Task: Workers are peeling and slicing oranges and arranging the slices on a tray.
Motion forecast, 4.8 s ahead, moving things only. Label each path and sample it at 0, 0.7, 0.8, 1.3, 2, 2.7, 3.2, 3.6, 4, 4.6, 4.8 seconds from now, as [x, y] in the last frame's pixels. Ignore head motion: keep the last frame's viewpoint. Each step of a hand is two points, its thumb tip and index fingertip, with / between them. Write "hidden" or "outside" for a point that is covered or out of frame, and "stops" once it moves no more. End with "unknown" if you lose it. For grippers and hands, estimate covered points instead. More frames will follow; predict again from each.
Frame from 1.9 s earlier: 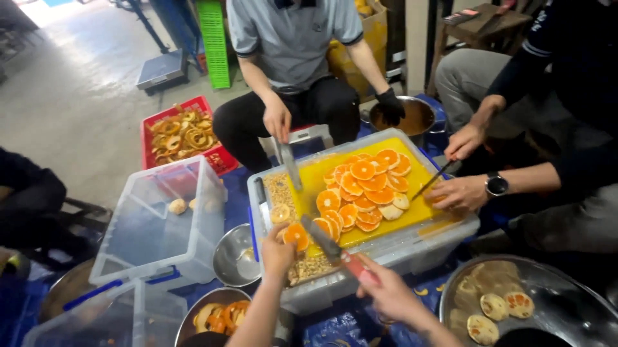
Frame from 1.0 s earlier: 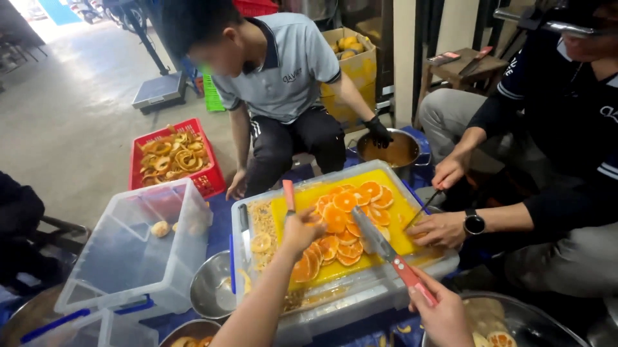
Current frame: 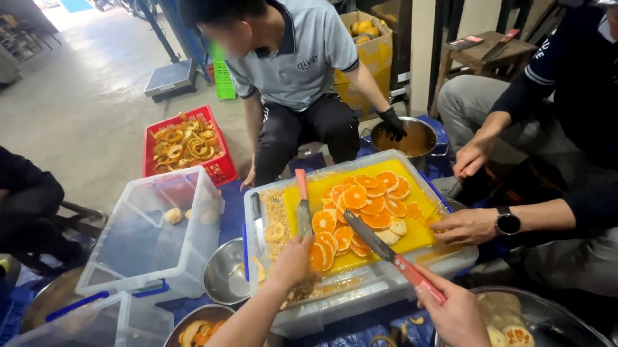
knife with red handle: [394, 258] [375, 273] [378, 271] [356, 296] [355, 290] [334, 301] [338, 298] [346, 293] [348, 291] [354, 286] [357, 285]
round orange slice: [315, 256] [293, 260] [297, 262] [288, 267] [279, 249] [266, 264] [264, 259] [265, 234] [270, 228] [274, 232] [276, 232]
left hand: [316, 275]/[317, 241] [290, 262]/[287, 246] [286, 260]/[292, 249] [269, 266]/[289, 254] [277, 257]/[281, 240] [256, 274]/[267, 255] [254, 269]/[262, 251] [271, 245]/[259, 231] [276, 238]/[264, 225] [280, 242]/[272, 228] [282, 244]/[273, 228]
right hand: [421, 288]/[417, 266] [399, 303]/[394, 289] [402, 299]/[395, 287] [386, 322]/[379, 308] [383, 314]/[375, 294] [364, 329]/[358, 300] [367, 325]/[361, 297] [374, 323]/[368, 294] [375, 322]/[371, 293] [381, 315]/[377, 288] [382, 312]/[378, 287]

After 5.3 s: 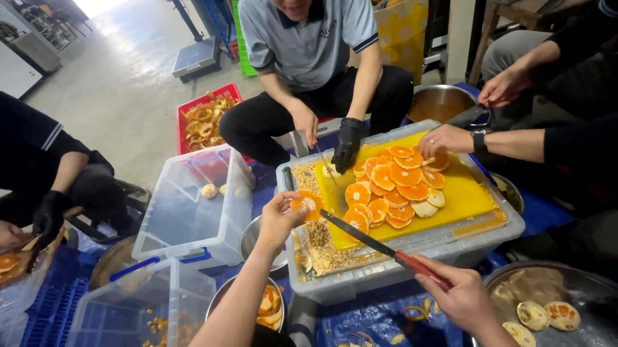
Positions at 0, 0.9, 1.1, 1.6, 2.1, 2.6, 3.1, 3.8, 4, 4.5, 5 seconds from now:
knife with red handle: [392, 254] [413, 257] [412, 252] [403, 255] [400, 256] [404, 260] stops
round orange slice: [307, 205] [361, 210] [359, 202] [357, 194] stops
round orange slice: hidden [359, 231] [359, 231] [351, 235] [338, 238] [340, 233] [335, 234] stops
left hand: [308, 208]/[305, 200] [356, 224]/[364, 220] [359, 212]/[353, 199] [342, 229]/[339, 219] [325, 231]/[327, 228] [329, 222]/[331, 219] stops
right hand: [420, 278]/[416, 255] [437, 279]/[426, 264] [435, 274]/[423, 259] [429, 276]/[420, 261] [428, 279]/[420, 261] [434, 284]/[424, 263] [437, 280]/[425, 260] [436, 278]/[427, 258] [435, 277]/[425, 259] [438, 281]/[428, 259] [441, 280]/[432, 257]

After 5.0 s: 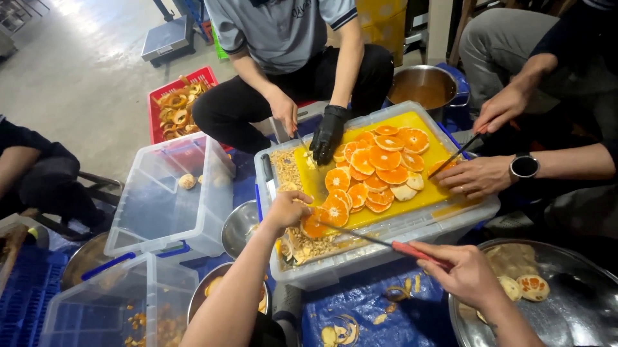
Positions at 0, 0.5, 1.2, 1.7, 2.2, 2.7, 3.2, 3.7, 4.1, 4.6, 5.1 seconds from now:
knife with red handle: [388, 245] [388, 245] [397, 234] [398, 233] [404, 234] [404, 232] [404, 231] [409, 226] [410, 232] [416, 231] [409, 243]
round orange slice: [315, 223] [317, 221] [312, 217] [309, 202] [323, 203] [321, 210] [326, 188] [331, 183] [341, 181] stops
left hand: [308, 209]/[313, 205] [309, 208]/[313, 204] [309, 223]/[310, 201] [311, 200]/[305, 190] [319, 208]/[315, 181] [317, 204]/[315, 203] [316, 194]/[317, 182] [324, 191]/[325, 183] [332, 189]/[331, 181] [339, 180]/[335, 172] [343, 221]/[331, 201]
right hand: [422, 263]/[413, 241] [421, 263]/[412, 242] [425, 255]/[420, 234] [427, 255]/[423, 235] [432, 258]/[427, 238] [432, 254]/[428, 238] [433, 252]/[428, 236] [435, 249]/[432, 233] [438, 254]/[430, 239] [445, 252]/[436, 235] [440, 264]/[430, 246]

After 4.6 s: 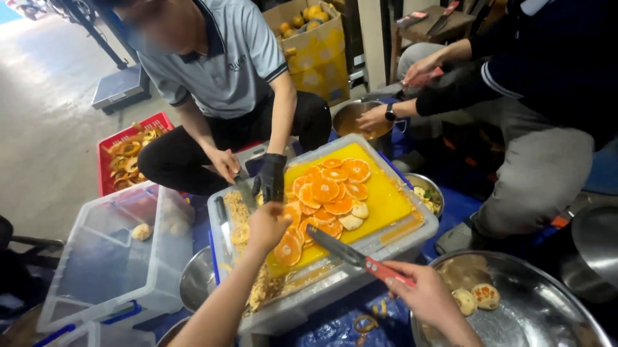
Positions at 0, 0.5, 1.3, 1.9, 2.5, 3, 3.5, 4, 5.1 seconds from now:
knife with red handle: [363, 261] [357, 275] [354, 270] [353, 278] [335, 291] [332, 289] [301, 297] [286, 299] [329, 293]
round orange slice: [287, 249] [289, 247] [276, 247] [275, 260] [248, 256] [242, 242] [240, 235] [240, 236] hidden
left hand: [290, 218]/[285, 211] [298, 259]/[285, 239] [279, 248]/[276, 236] [271, 260]/[263, 250] [250, 250]/[250, 239] [246, 239]/[245, 234] [239, 231]/[236, 226] [249, 230]/[249, 232] [265, 232]/[266, 235]
right hand: [390, 279]/[382, 263] [386, 292]/[378, 275] [382, 289]/[376, 271] [380, 295]/[375, 277] [363, 322]/[354, 294] [358, 320]/[350, 293] [342, 346]/[305, 295] [333, 345]/[298, 298] [357, 331]/[349, 295]

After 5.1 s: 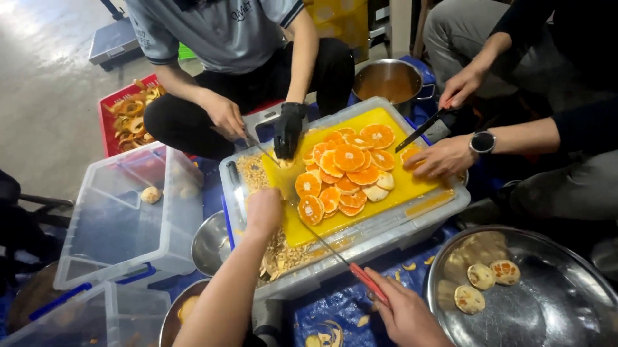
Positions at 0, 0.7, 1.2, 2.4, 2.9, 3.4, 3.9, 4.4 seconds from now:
knife with red handle: [348, 264] [353, 260] [348, 254] [354, 249] [358, 255] [358, 247] [356, 249] [361, 245]
left hand: [280, 200]/[280, 203] [274, 227]/[278, 211] [282, 218]/[286, 211] [284, 215]/[286, 209] [284, 219]/[288, 212] [278, 220]/[287, 213] [282, 220]/[287, 214] [283, 221]/[287, 216]
right hand: [377, 303]/[368, 266] [385, 288]/[376, 262] [376, 281]/[373, 257] [382, 276]/[379, 252] [389, 276]/[380, 254] [390, 272]/[381, 248] [388, 273]/[378, 251] [393, 271]/[386, 246]

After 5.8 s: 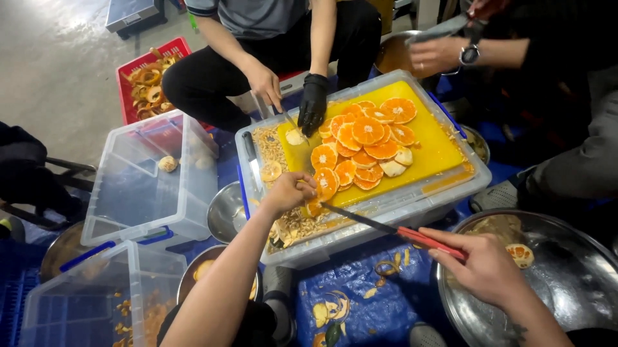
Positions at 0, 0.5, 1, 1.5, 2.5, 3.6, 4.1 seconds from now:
knife with red handle: [395, 230] [394, 222] [391, 220] [386, 227] [381, 235] hidden hidden
left hand: [308, 193]/[314, 189] [308, 192]/[311, 187] [310, 194]/[312, 188] [313, 194]/[314, 188] [314, 193]/[313, 184] [319, 201]/[317, 195] [228, 228]/[224, 229]
right hand: [433, 253]/[423, 228] [430, 250]/[422, 225] [426, 247]/[419, 222] [420, 249]/[411, 231] [414, 257]/[396, 246] unknown

